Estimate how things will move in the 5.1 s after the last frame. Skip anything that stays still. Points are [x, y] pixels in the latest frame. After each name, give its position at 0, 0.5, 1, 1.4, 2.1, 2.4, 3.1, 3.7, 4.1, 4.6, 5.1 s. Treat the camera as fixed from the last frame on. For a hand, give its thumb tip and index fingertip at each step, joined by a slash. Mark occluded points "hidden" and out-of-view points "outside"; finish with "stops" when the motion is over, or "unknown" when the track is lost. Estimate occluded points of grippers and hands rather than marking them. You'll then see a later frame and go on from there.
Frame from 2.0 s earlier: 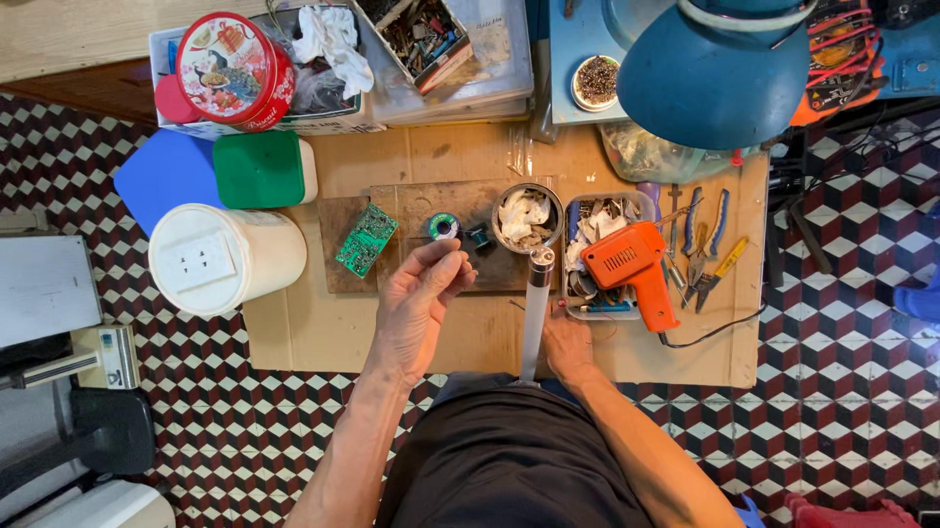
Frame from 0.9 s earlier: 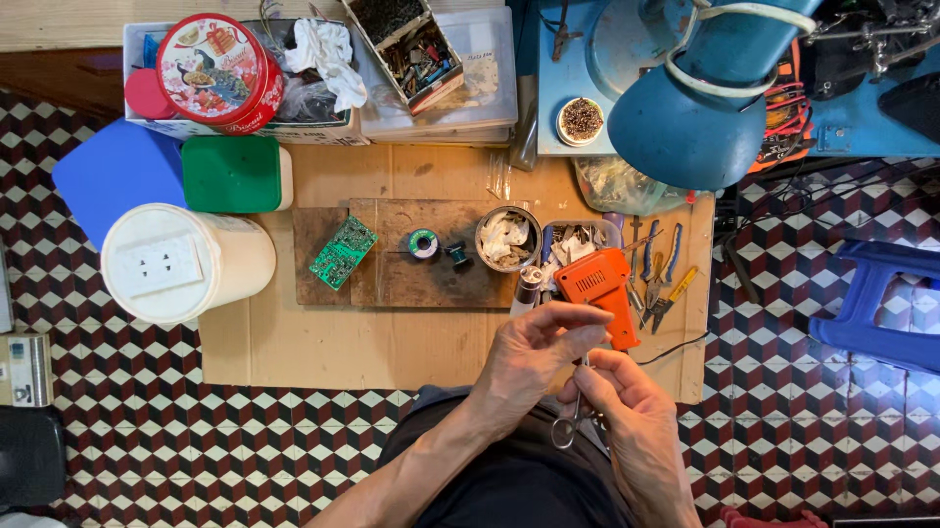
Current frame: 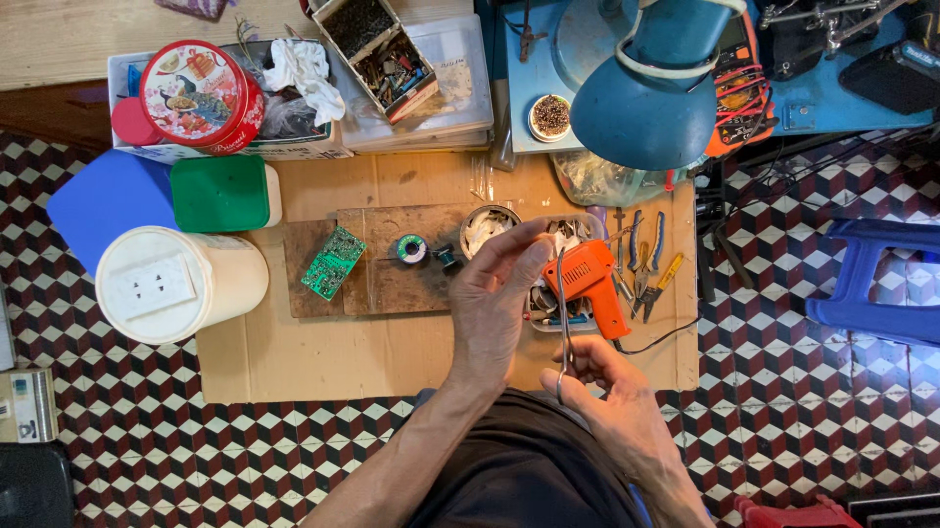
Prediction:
steel locking forceps: [564, 326] [545, 330] [549, 327] [544, 328] [548, 338] [555, 338] [551, 346] [548, 340] [549, 334] [539, 349] [547, 380]
left hand: [542, 257]/[541, 231] [513, 259]/[513, 222] [513, 264]/[509, 226] [508, 267]/[505, 228] [508, 264]/[511, 227] [511, 265]/[517, 232] [512, 275]/[516, 237] [530, 276]/[530, 237] [527, 271]/[525, 237] [519, 277]/[519, 242] [511, 359]/[543, 319]
right hand: [548, 377]/[554, 360] [540, 395]/[549, 381] [539, 392]/[553, 377] [535, 393]/[547, 381] [547, 398]/[543, 382] [559, 391]/[546, 386] [542, 402]/[539, 387] [529, 396]/[528, 376] [529, 383]/[543, 365] [517, 408]/[519, 382] [542, 420]/[554, 387]

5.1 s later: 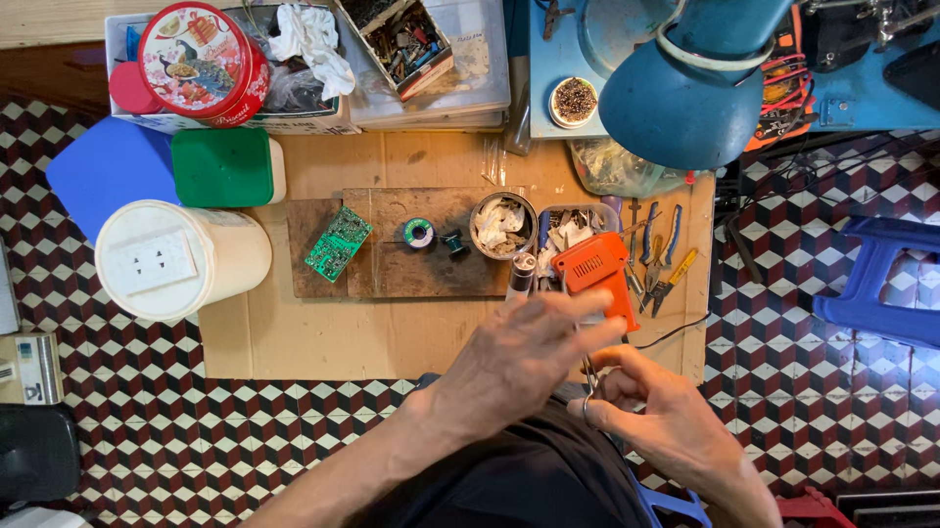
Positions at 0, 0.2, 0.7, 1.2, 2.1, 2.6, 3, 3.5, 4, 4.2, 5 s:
steel locking forceps: [587, 370] [573, 385] [583, 393] [480, 193] [476, 226] [471, 218] [466, 216] [477, 215] [444, 215] [396, 211] [419, 233]
orange soldering gun: [596, 267] [596, 267] [596, 267] [596, 267] [596, 267] [604, 258] [594, 259] [628, 261] [651, 208] [632, 186] [633, 188]
left hand: [569, 350]/[609, 313] [569, 424]/[624, 368] [574, 409]/[603, 379] [499, 180]/[505, 175] [480, 223]/[486, 224] [475, 218]/[479, 211] [477, 219]/[483, 211] [484, 215]/[490, 209] [447, 216]/[455, 207] [399, 206]/[405, 200] [425, 241]/[428, 236]
right hand: [583, 408]/[593, 376] [614, 432]/[637, 406] [648, 464]/[667, 405] [663, 281]/[652, 273] [552, 241]/[539, 231] [632, 261]/[637, 250] [594, 293]/[626, 261] [626, 294]/[647, 268] [592, 214]/[608, 204] [582, 205]/[599, 195] [592, 199]/[605, 194]

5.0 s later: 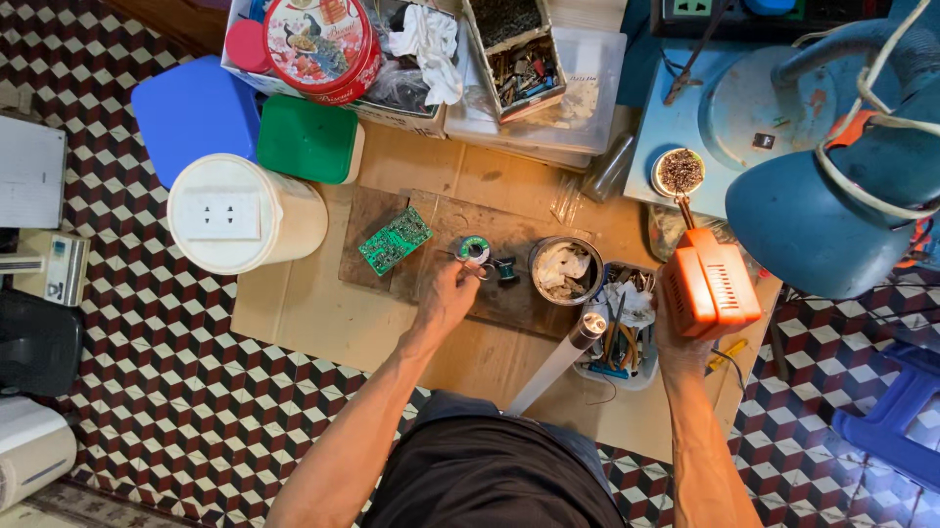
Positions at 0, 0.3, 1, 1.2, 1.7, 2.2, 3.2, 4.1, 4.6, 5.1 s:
steel locking forceps: [470, 263] [501, 273] [501, 284] [493, 283] [490, 288] [480, 284] [566, 213] [638, 188] [637, 184] [628, 180]
orange soldering gun: [709, 285] [715, 282] [741, 352] [733, 363] [734, 358] [723, 310] [728, 283] [729, 297] [739, 297] [720, 276]
left hand: [474, 272]/[478, 267] [517, 277]/[517, 262] [503, 295]/[502, 289] [503, 292]/[497, 280] [505, 294]/[495, 289] [501, 287]/[488, 289] [591, 213]/[588, 209] [661, 197]/[654, 162] stops
right hand: [658, 278]/[673, 276] [660, 283]/[672, 279] [672, 341]/[673, 340] [672, 354]/[679, 344] [673, 355]/[681, 346] [674, 315]/[699, 303] [682, 270]/[714, 254] [672, 285]/[678, 274] [680, 285]/[684, 282] [666, 267]/[669, 277]

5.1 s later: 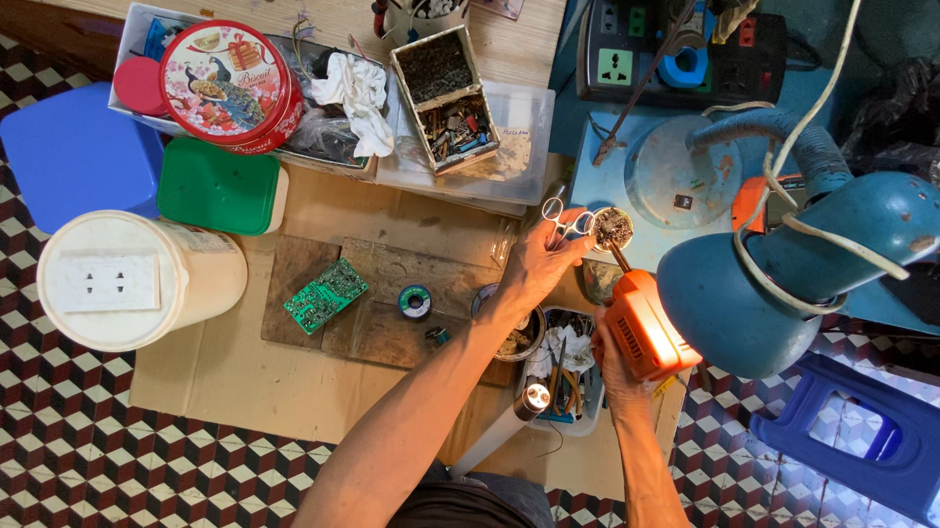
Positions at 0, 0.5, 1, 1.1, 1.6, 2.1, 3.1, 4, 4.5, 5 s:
orange soldering gun: [648, 327] [656, 326] [656, 325] [657, 325] [657, 326] [653, 325] [659, 332] [664, 338] [652, 343] [609, 347]
right hand: [598, 313]/[601, 323] [602, 312]/[608, 303] [602, 312]/[608, 302] [602, 313]/[608, 303] [601, 311]/[604, 304] [597, 310]/[600, 303] [602, 321]/[604, 318] [606, 324]/[612, 327] [616, 349]/[635, 330] [615, 343]/[630, 316]

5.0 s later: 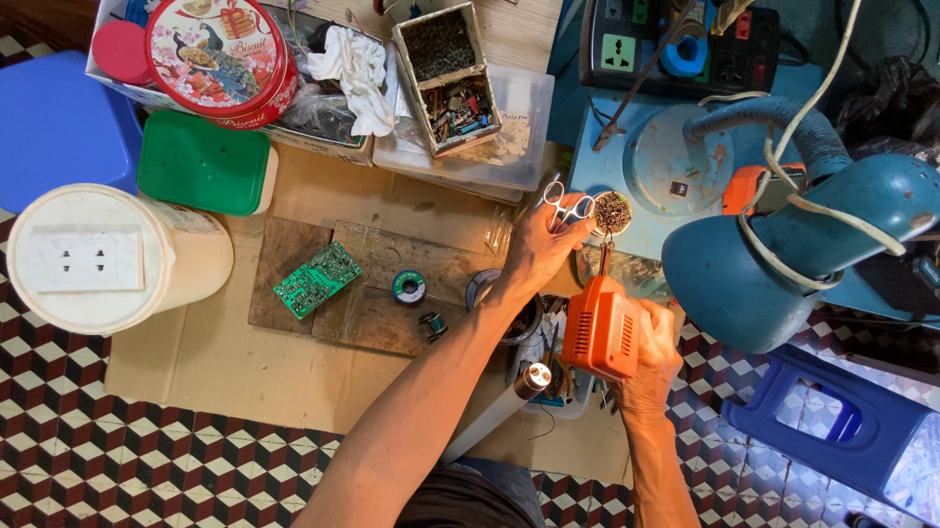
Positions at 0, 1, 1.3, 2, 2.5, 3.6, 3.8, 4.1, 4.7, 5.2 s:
steel locking forceps: [560, 214] [559, 214] [559, 212] [422, 281] [412, 324] [483, 331] [486, 329] [484, 320] [490, 312] [512, 255]
orange soldering gun: [602, 330] [599, 337] [611, 355] [692, 472] [683, 471] [664, 506] [666, 508] [665, 501] [660, 496] [671, 413]
left hand: [591, 223]/[585, 200] [591, 222]/[585, 200] [591, 223]/[582, 202] [428, 251]/[442, 264] [411, 312]/[418, 299] [486, 333]/[483, 310] [492, 329]/[485, 305] [485, 313]/[485, 300] [491, 306]/[497, 304] [523, 250]/[533, 233]
right hand: [608, 326]/[623, 300] [614, 332]/[625, 306] [620, 349]/[633, 327] [630, 463]/[615, 439] [648, 469]/[622, 451] [587, 489]/[589, 477] [589, 495]/[593, 471] [588, 488]/[592, 466] [586, 479]/[587, 457] [601, 404]/[605, 384]

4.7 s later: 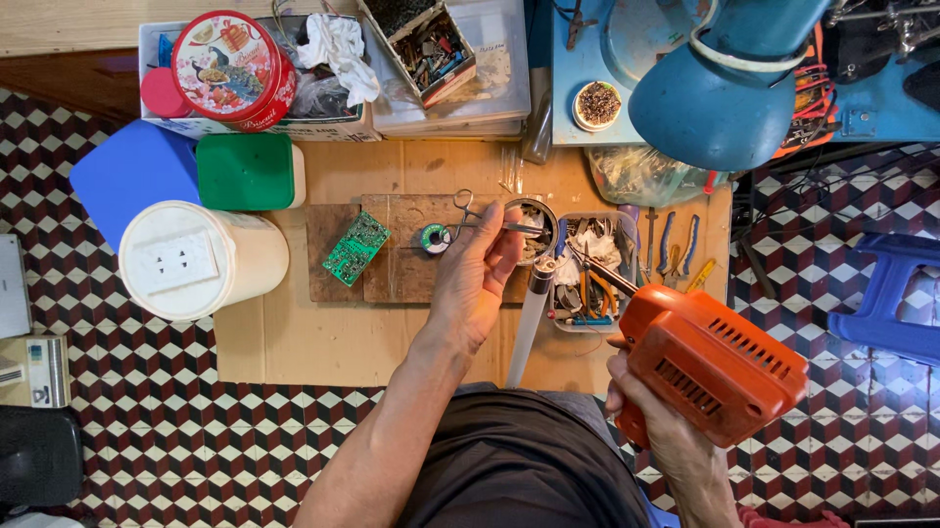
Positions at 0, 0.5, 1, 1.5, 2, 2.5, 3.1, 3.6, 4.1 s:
steel locking forceps: [493, 221] [503, 161] [515, 158] [502, 199] [495, 232] [493, 237] [494, 229] [496, 235] [500, 240]
orange soldering gun: [705, 364] [700, 278] [703, 280] [718, 357] [706, 374] [710, 370] [711, 359] [695, 350] [697, 345]
left hand: [491, 214]/[500, 214] [510, 152]/[519, 136] [523, 150]/[537, 139] [509, 188]/[510, 171] [506, 234]/[507, 216] [500, 231]/[511, 216] [511, 236]/[514, 214] [512, 243]/[516, 225] [522, 248]/[525, 231]
right hand: [624, 363]/[623, 345] [623, 285]/[626, 267] [626, 283]/[626, 267] [651, 357]/[647, 335] [623, 374]/[625, 351] [629, 371]/[630, 349] [631, 366]/[633, 345] [621, 362]/[621, 347] [623, 358]/[626, 346]

